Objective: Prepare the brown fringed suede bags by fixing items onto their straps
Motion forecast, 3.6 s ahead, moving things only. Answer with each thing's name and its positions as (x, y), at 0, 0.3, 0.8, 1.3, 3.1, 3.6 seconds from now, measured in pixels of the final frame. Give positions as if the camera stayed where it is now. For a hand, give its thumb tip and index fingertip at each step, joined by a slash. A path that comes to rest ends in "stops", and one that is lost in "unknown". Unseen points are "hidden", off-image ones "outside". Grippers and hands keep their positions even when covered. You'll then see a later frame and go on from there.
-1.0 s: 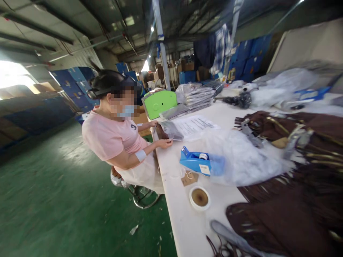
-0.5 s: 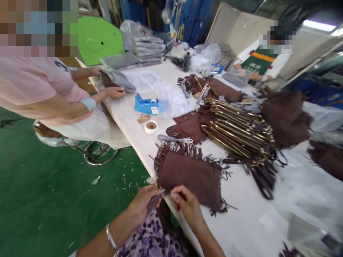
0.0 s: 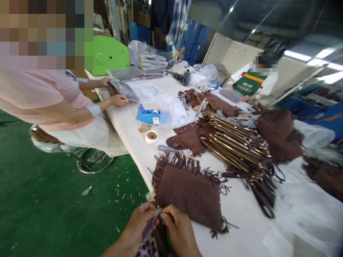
strap in a grey plastic sleeve: (151, 224) (151, 226) (154, 227) (152, 231) (150, 253) (147, 253)
left hand: (161, 210)/(157, 215) (158, 212)/(156, 219) (159, 214)/(157, 222) (159, 215)/(157, 222) (158, 232)/(158, 232) (154, 235)/(152, 239)
right hand: (167, 215)/(163, 221) (166, 216)/(162, 221) (167, 218)/(162, 222) (167, 224)/(163, 223) (164, 231)/(163, 235) (158, 238)/(155, 242)

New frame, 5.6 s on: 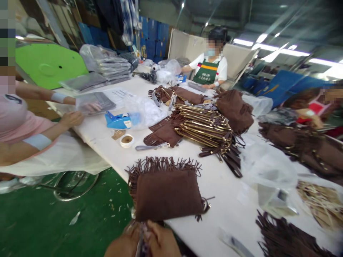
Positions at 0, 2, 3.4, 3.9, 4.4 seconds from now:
brown fringed suede bag: (168, 193) (284, 199) hidden hidden hidden
stack of brown fringed bags with gold zippers: (203, 128) (203, 128) (196, 129) (197, 128) (197, 131)
right hand: (152, 229)/(148, 221) outside/(323, 229) (195, 108)/(196, 107) (197, 111)/(197, 109) (197, 113)/(201, 111)

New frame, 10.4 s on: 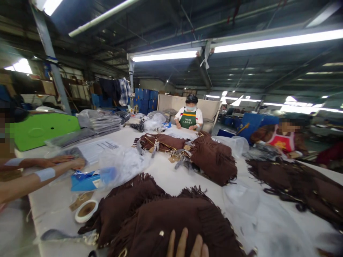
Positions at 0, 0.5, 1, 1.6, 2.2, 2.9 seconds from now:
stack of brown fringed bags with gold zippers: hidden (181, 249) (173, 256) (176, 243) outside outside

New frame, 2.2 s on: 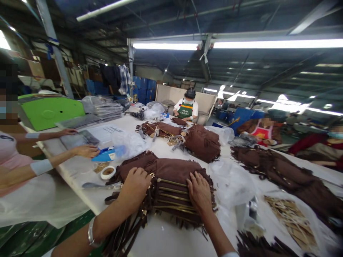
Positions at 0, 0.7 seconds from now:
left hand: (150, 182)/(152, 183) (162, 199)/(160, 181)
right hand: (189, 182)/(190, 174) (174, 182)/(171, 174)

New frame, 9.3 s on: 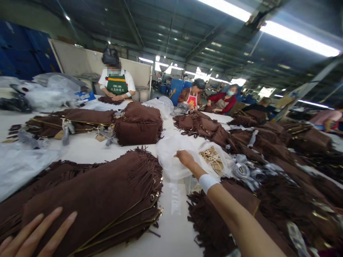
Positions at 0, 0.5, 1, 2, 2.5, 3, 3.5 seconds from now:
small clear plastic sleeve: hidden hidden (181, 156) outside outside outside outside
right hand: (176, 157)/(177, 156) (182, 154)/(185, 155) (181, 161)/(182, 167) outside outside outside outside

